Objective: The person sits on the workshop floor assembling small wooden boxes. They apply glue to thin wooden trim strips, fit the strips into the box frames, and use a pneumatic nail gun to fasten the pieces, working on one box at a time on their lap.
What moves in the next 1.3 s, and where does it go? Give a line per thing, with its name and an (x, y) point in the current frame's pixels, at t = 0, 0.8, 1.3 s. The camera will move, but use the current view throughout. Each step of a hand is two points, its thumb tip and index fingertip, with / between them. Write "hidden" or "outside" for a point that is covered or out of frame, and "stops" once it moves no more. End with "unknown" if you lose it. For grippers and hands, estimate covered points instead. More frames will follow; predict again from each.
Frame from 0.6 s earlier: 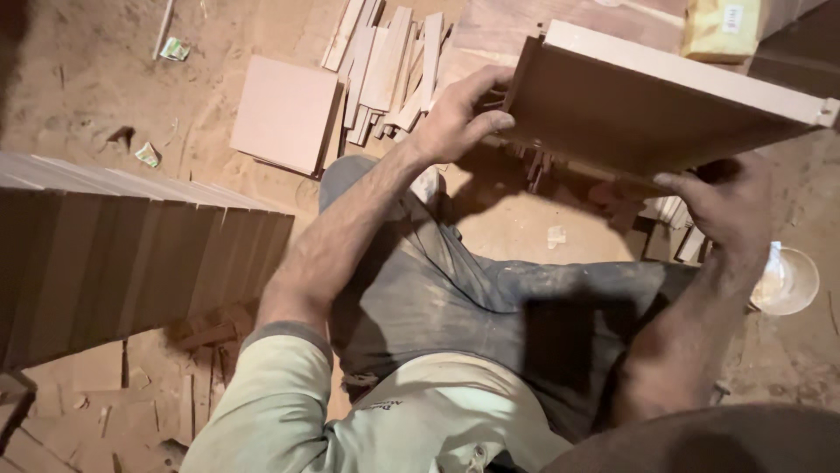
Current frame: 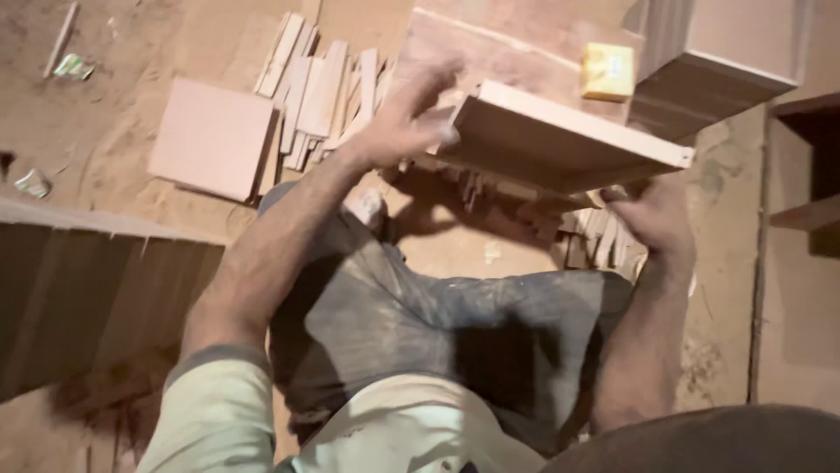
shallow wooden box frame: (558, 142) (556, 122) (553, 122)
left hand: (450, 124)/(454, 62) (509, 58)/(516, 50) (483, 79)/(473, 58)
right hand: (604, 190)/(613, 157) (761, 111)/(666, 44) (576, 191)/(602, 151)

